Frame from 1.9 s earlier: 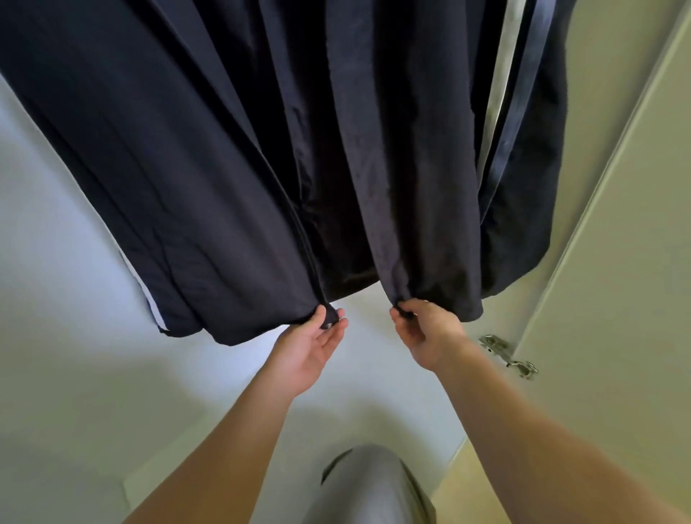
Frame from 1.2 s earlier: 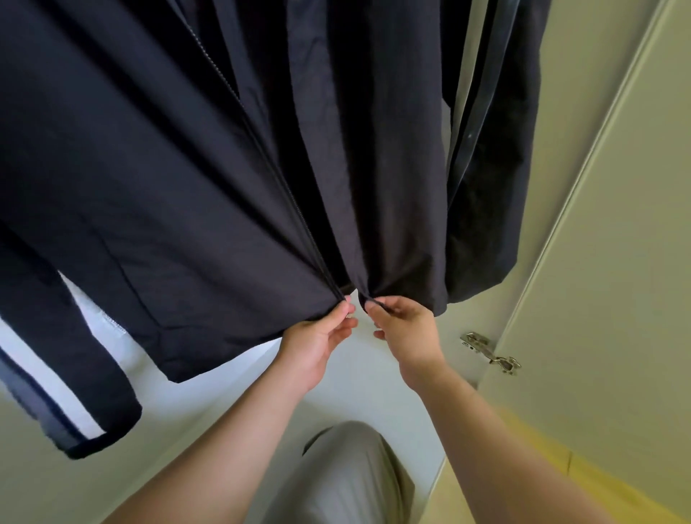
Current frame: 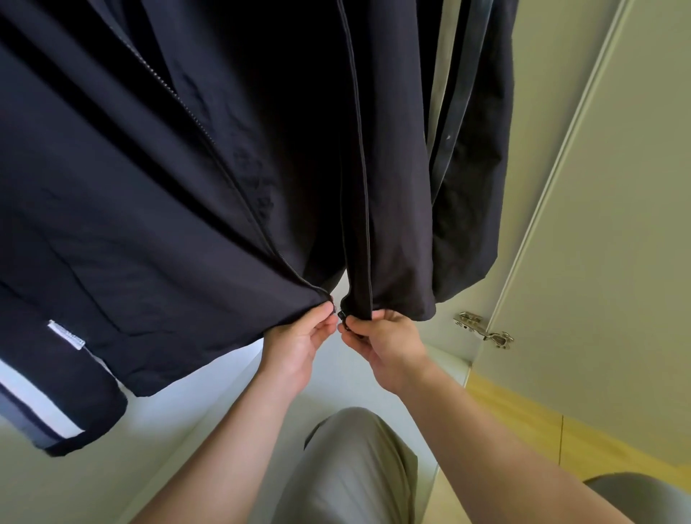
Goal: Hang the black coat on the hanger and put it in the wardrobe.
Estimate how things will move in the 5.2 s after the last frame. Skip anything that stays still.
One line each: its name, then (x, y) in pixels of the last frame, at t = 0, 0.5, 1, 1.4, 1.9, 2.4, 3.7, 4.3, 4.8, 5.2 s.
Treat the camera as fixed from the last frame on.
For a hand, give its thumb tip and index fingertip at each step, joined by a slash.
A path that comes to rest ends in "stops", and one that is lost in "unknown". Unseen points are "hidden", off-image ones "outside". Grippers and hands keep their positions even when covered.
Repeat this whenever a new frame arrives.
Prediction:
black coat with striped sleeves: (270, 173) (275, 168) (275, 167) (269, 167) (268, 172) (267, 175) (266, 172) (244, 172) (242, 161) (239, 162)
left hand: (330, 308)/(330, 307) (333, 308)/(330, 311) (337, 311)/(323, 309) (330, 312)/(320, 306) (328, 313)/(320, 306) (319, 313)/(316, 312) (313, 326)/(309, 316) (308, 335)/(313, 330) (309, 332)/(305, 315) (306, 343)/(303, 336)
right hand: (347, 324)/(347, 317) (348, 324)/(350, 318) (344, 324)/(350, 318) (341, 324)/(345, 325) (337, 331)/(340, 323) (340, 330)/(342, 320) (334, 310)/(349, 334) (315, 343)/(319, 328) (335, 334)/(321, 335) (323, 345)/(320, 338)

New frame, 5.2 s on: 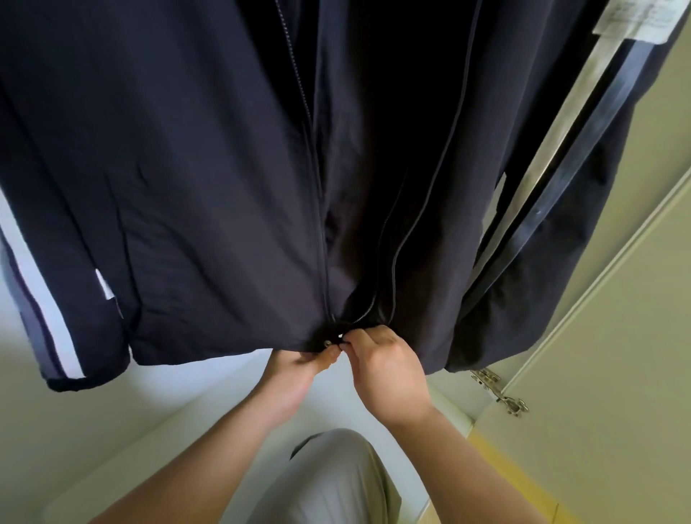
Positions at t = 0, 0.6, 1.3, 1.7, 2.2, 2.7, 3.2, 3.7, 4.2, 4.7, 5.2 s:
black coat with striped sleeves: (324, 173) (320, 169) (338, 114) (353, 119) (373, 88) outside outside outside outside outside outside
left hand: (335, 354)/(335, 347) (334, 340)/(321, 353) (335, 294)/(308, 305) (351, 253)/(331, 265) (367, 146)/(357, 152) (411, 29)/(374, 65) outside outside outside unknown
right hand: (351, 361)/(352, 354) (345, 318)/(342, 323) (362, 232)/(355, 232) (380, 210)/(367, 203) (396, 139)/(384, 143) outside outside unknown

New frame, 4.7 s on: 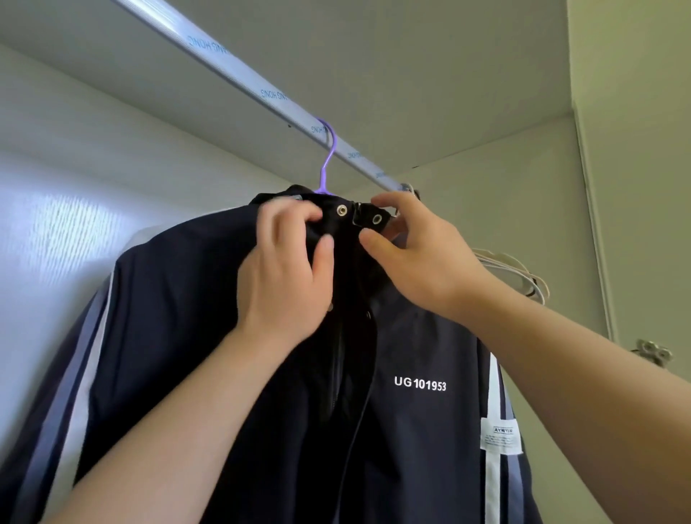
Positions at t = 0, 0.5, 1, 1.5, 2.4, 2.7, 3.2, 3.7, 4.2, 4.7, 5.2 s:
black coat with striped sleeves: (313, 384) (316, 367) (317, 368) (315, 375) (314, 377) (308, 385) (289, 382) (292, 386) (312, 388) (296, 385) (276, 386)
left hand: (326, 240)/(315, 217) (346, 215)/(332, 214) (306, 228)/(336, 221) (339, 208)/(333, 223) (333, 205)/(335, 215) (343, 203)/(345, 206) (307, 304)/(307, 293) (325, 303)/(326, 298) (317, 312)/(303, 302) (319, 313)/(318, 303) (309, 314)/(311, 301)
right hand: (365, 230)/(371, 198) (365, 211)/(357, 203) (336, 210)/(342, 200) (332, 210)/(341, 205) (356, 250)/(374, 248) (307, 305)/(366, 302) (329, 319)/(346, 311) (324, 331)/(330, 299) (345, 321)/(341, 318) (336, 314)/(327, 308) (328, 328)/(309, 311)

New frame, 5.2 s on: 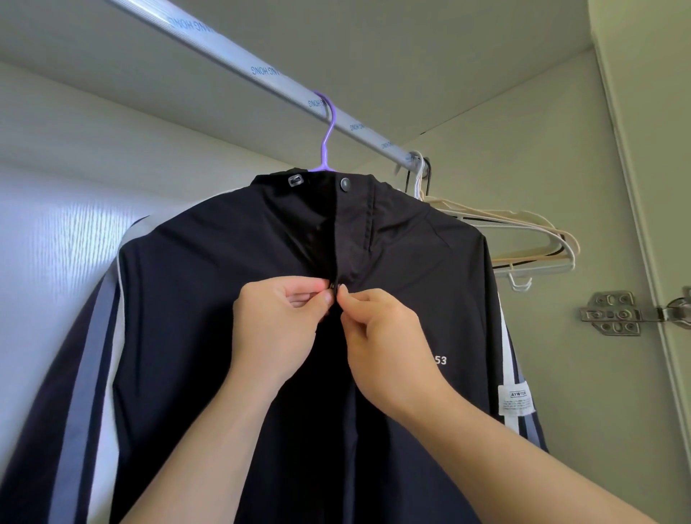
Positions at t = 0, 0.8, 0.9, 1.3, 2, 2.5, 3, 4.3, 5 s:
black coat with striped sleeves: (302, 367) (321, 370) (322, 370) (336, 370) (339, 366) (318, 366) (316, 371) (327, 499) outside
left hand: (327, 294)/(328, 281) (326, 278)/(322, 290) (321, 276)/(317, 289) (304, 271)/(301, 283) (318, 263)/(318, 269) (347, 274)/(327, 259) (348, 264)/(331, 261) outside outside
right hand: (348, 306)/(327, 292) (370, 319)/(348, 285) (362, 310)/(346, 286) (357, 311)/(346, 293) (325, 270)/(352, 311) (340, 278)/(344, 301) (341, 278)/(346, 301) outside outside

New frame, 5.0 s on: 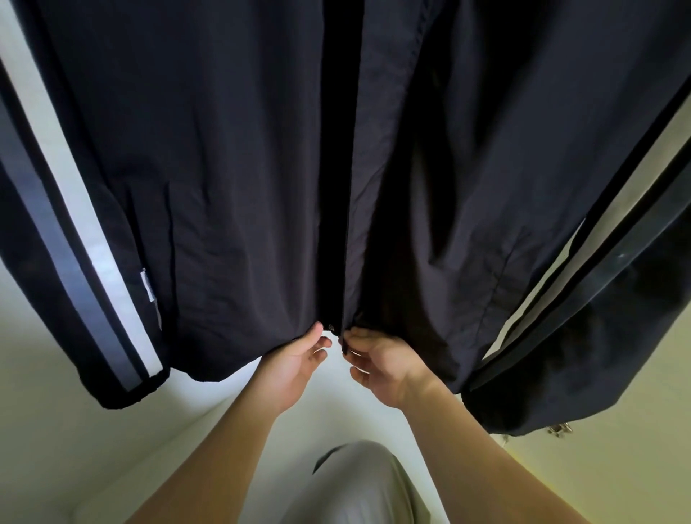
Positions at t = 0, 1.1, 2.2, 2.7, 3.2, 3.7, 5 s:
black coat with striped sleeves: (340, 178) (338, 191) (353, 172) outside outside outside outside
left hand: (324, 327)/(324, 323) (338, 334)/(341, 345) (343, 327)/(359, 373) outside unknown
right hand: (343, 337)/(340, 331) (352, 335)/(351, 349) (375, 334)/(361, 361) outside unknown

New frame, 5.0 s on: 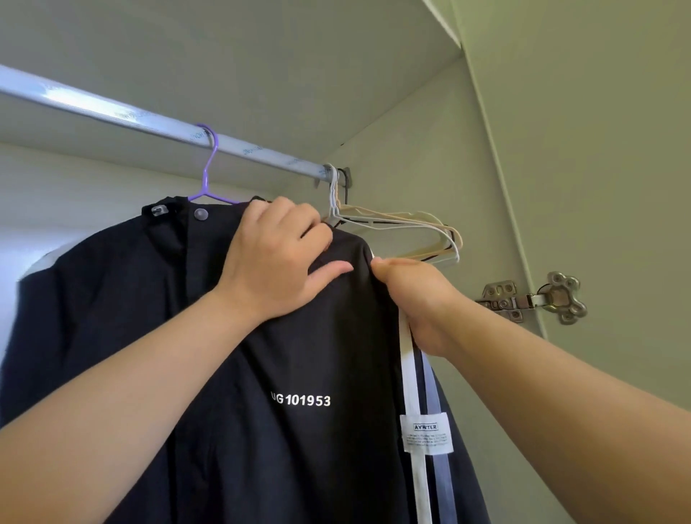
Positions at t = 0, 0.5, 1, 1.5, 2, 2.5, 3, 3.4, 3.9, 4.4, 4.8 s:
black coat with striped sleeves: (232, 384) (261, 377) (254, 383) (212, 393) (247, 388) (257, 372) (242, 370) (235, 371) (264, 368) (254, 384) (237, 390)
left hand: (348, 256)/(313, 242) (339, 247)/(314, 220) (312, 256)/(302, 262) (306, 263)/(292, 257) (133, 229)/(133, 231) (41, 285)/(43, 266) (6, 264)/(24, 272) (10, 267)/(29, 263) (52, 282)/(79, 270) (172, 202)/(183, 221) (160, 200)/(167, 234)
right hand: (364, 257)/(357, 269) (379, 229)/(354, 253) (366, 253)/(359, 247) (360, 269)/(357, 275) (254, 274)/(240, 252) (130, 256)/(111, 224) (137, 235)/(125, 227) (142, 239)/(119, 225) (134, 242)/(121, 227) (299, 203)/(315, 226) (290, 218)/(297, 233)

